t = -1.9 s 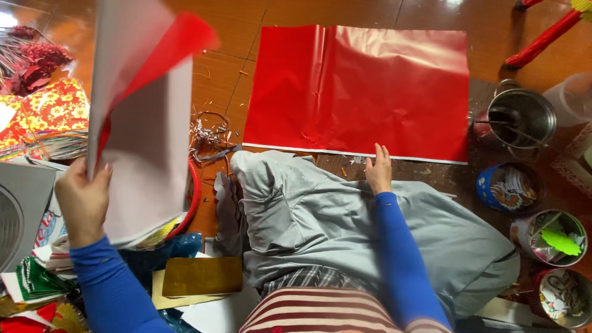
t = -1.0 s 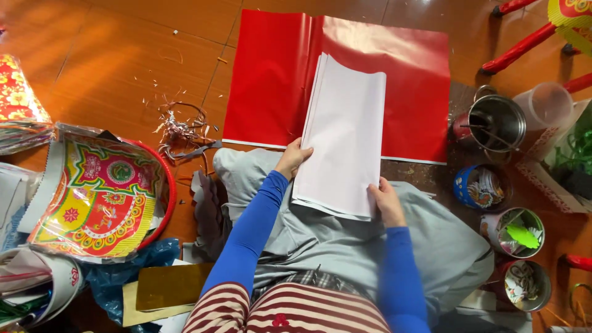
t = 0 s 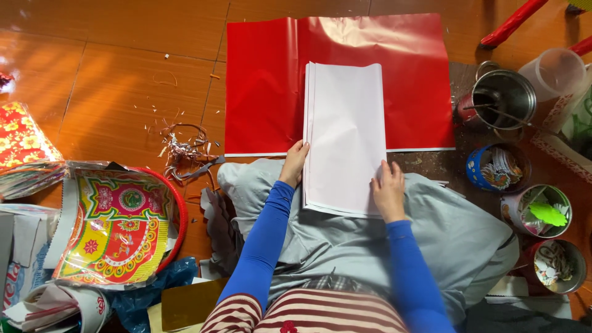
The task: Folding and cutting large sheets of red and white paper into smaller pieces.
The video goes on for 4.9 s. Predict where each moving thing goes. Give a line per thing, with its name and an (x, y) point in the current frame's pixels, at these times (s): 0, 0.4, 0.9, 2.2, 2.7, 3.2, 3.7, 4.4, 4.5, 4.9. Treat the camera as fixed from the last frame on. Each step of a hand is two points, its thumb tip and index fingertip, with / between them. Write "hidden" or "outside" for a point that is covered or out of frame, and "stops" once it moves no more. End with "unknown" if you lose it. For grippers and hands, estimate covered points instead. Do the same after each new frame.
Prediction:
stack of red paper sheets with white backs: (345, 140) (347, 138) (349, 136) (349, 140) (351, 140) (346, 139) (353, 90) (356, 99) (353, 96) (350, 101)
left hand: (308, 141)/(314, 140) (310, 142)/(314, 138) (314, 143)/(317, 139) (311, 143)/(314, 140) (312, 144)/(316, 143) (319, 153)/(316, 140) (274, 111)/(267, 92) (289, 124)/(284, 110) (289, 123)/(283, 110) (283, 135)/(276, 118)
right hand: (373, 178)/(384, 160) (318, 164)/(328, 146) (321, 161)/(323, 143) (316, 161)/(325, 142) (319, 164)/(320, 152) (340, 150)/(338, 143) (442, 119)/(447, 119) (409, 147)/(415, 138) (424, 149)/(431, 143) (426, 148)/(426, 151)

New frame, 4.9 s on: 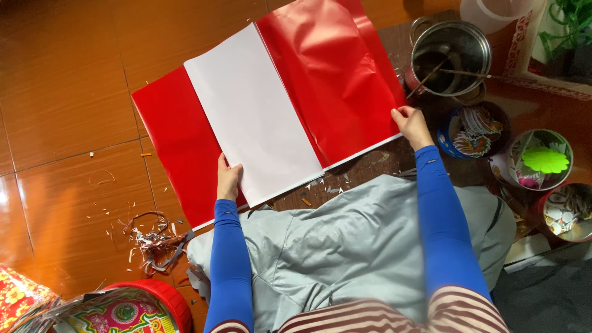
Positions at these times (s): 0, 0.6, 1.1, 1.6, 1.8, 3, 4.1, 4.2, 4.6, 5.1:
stack of red paper sheets with white backs: (290, 98) (296, 93) (298, 90) (299, 90) (298, 90) (300, 90) (279, 103) (269, 103) stops
left hand: (241, 165)/(227, 149) (243, 162)/(228, 142) (247, 162)/(230, 145) (249, 161)/(227, 144) (248, 160)/(227, 144) (256, 155)/(238, 137) (213, 157)/(200, 143) (191, 174)/(169, 159) (191, 194)/(180, 193) (202, 189)/(189, 192)
right hand: (392, 110)/(395, 111) (403, 112)/(406, 110) (405, 110)/(411, 109) (406, 110)/(412, 109) (405, 109)/(411, 109) (336, 151)/(350, 114) (335, 149)/(352, 106) stops

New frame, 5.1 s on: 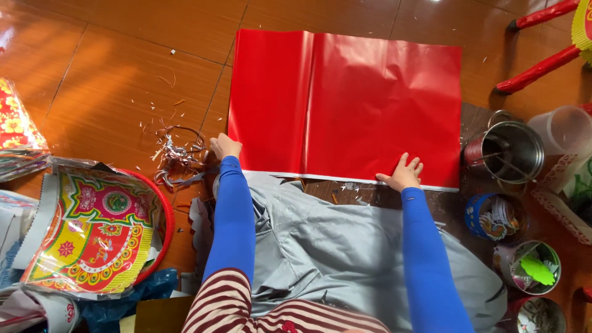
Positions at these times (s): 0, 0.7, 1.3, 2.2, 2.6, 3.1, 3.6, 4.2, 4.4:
stack of red paper sheets with white backs: (345, 109) (348, 114) (357, 112) (351, 125) stops
left hand: (239, 144)/(225, 139) (245, 137)/(237, 136) (261, 136)/(260, 128) (266, 130)/(269, 136) stops
right hand: (375, 177)/(407, 152) (376, 181)/(408, 156) (385, 174)/(414, 152) (269, 168)/(272, 168) (270, 165)/(276, 163) (269, 162)/(278, 163) (269, 165)/(277, 166) (268, 168)/(265, 160) (268, 168)/(273, 168)

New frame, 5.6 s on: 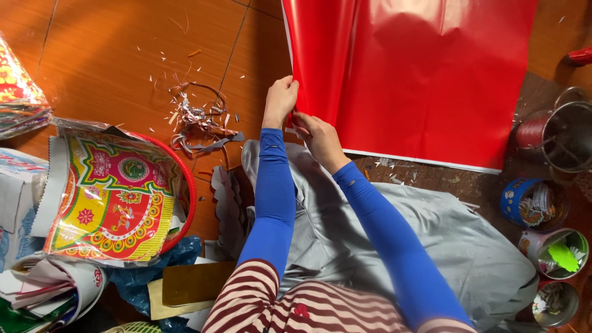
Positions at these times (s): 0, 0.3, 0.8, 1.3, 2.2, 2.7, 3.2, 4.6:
stack of red paper sheets with white backs: (407, 77) (410, 77) (409, 75) (420, 73) (453, 78) (459, 77) (452, 79) (444, 77)
large glossy red paper sheet: hidden hidden hidden (292, 74) (383, 87) stops
left hand: (296, 79)/(297, 82) (295, 78)/(298, 80) (297, 77)/(299, 81) (290, 90)/(284, 75) (350, 114)/(358, 95) (347, 113)/(356, 92) (344, 115)/(353, 95) (335, 115)/(343, 89)
right hand: (296, 125)/(297, 110) (297, 125)/(295, 118) (303, 128)/(302, 127) (310, 117)/(315, 124) (433, 145)/(435, 151) (433, 148)/(444, 143) (428, 150)/(436, 139) (337, 144)/(347, 121)

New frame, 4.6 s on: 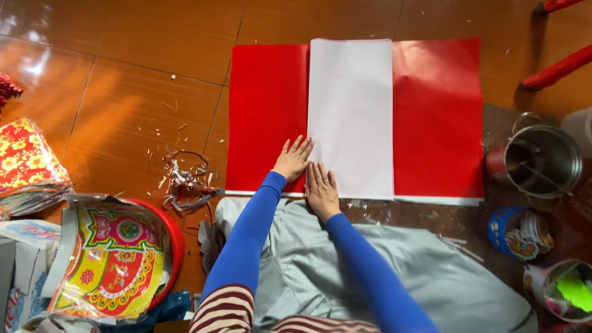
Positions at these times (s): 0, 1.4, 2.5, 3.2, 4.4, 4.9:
stack of red paper sheets with white backs: (390, 120) (383, 121) (390, 121) (367, 148) (366, 140) (364, 137)
left hand: (310, 163)/(313, 141) (310, 170)/(308, 144) (325, 159)/(329, 150) (318, 180)/(324, 175) (324, 166)/(324, 160) (322, 166)/(323, 164)
right hand: (305, 185)/(311, 165) (353, 199)/(357, 185) (394, 194)/(378, 202) (385, 178)/(393, 156) (331, 195)/(321, 180) (334, 187)/(343, 165)

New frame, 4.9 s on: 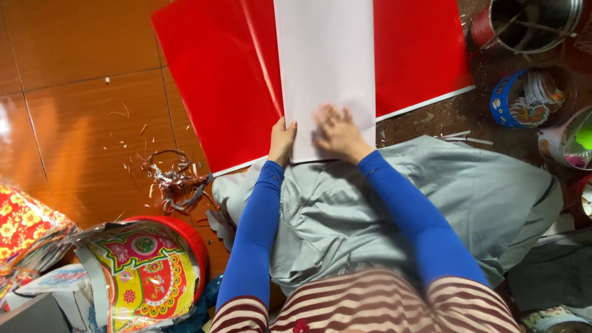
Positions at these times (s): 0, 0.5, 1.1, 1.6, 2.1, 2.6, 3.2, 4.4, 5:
stack of red paper sheets with white backs: (327, 72) (316, 72) (343, 90) (336, 83) (314, 45) (347, 90) (280, 108) (125, 160) (123, 155)
large glossy red paper sheet: (264, 65) (264, 65) (264, 65) (264, 65) (264, 65) (264, 65) (264, 65) (264, 65) (288, 55)
left hand: (296, 121)/(297, 118) (288, 129)/(286, 124) (285, 134)/(284, 135) (289, 138)/(289, 124) (265, 138)/(263, 129) (275, 141)/(273, 149) (231, 142)/(238, 153) (128, 192)/(94, 186) (211, 131)/(196, 132)
right hand: (315, 138)/(316, 111) (332, 24)/outside (324, 145)/(316, 133) (384, 83)/(378, 80) (381, 117)/(373, 90) (359, 126)/(360, 110) (372, 176)/(373, 182) (339, 173)/(336, 166) (329, 174)/(335, 170)

